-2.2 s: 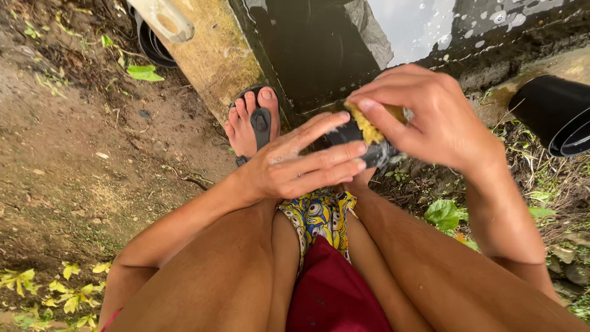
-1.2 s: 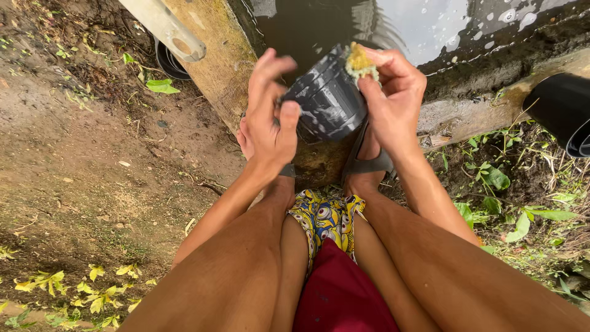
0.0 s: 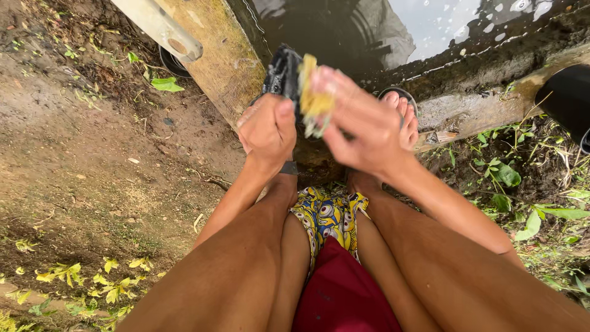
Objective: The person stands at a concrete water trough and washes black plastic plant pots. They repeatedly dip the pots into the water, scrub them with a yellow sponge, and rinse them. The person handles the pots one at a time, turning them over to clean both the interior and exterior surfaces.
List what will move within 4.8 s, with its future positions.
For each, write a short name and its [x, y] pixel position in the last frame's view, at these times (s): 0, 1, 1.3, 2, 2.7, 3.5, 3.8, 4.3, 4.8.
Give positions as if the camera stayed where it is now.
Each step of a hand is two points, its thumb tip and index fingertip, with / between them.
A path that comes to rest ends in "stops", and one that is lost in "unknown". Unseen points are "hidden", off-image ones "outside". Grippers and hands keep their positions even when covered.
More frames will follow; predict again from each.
black plastic plant pot: [289, 81] [281, 74] [286, 77] [302, 50] [300, 55] [299, 60] [318, 49] [309, 82] [304, 52]
worn yellow sponge: [313, 94] [311, 91] [325, 47] [340, 48] [308, 65] [308, 80] [314, 89] [326, 47] [343, 82]
left hand: [292, 105]/[288, 113] [270, 85]/[272, 97] [241, 89]/[259, 106] [311, 85]/[317, 87] [275, 75]/[300, 87] [267, 73]/[296, 67] [265, 67]/[300, 61] [258, 76]/[284, 68] [283, 85]/[270, 65]
right hand: [331, 107]/[324, 93] [332, 95]/[325, 74] [336, 71]/[320, 60] [337, 63]/[349, 46] [327, 78]/[313, 59] [318, 97]/[312, 62] [321, 94]/[305, 72] [335, 38]/[289, 23] [355, 71]/[351, 19]

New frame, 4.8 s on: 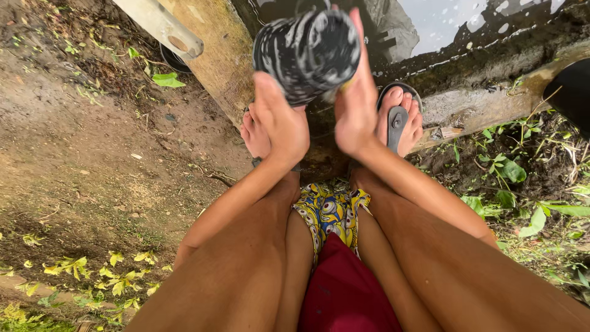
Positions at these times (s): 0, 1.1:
black plastic plant pot: [306, 55] [380, 78]
worn yellow sponge: [345, 85] [236, 73]
left hand: [286, 88]/[273, 69] [351, 133]/[361, 123]
right hand: [357, 74]/[353, 23] [253, 74]/[250, 52]

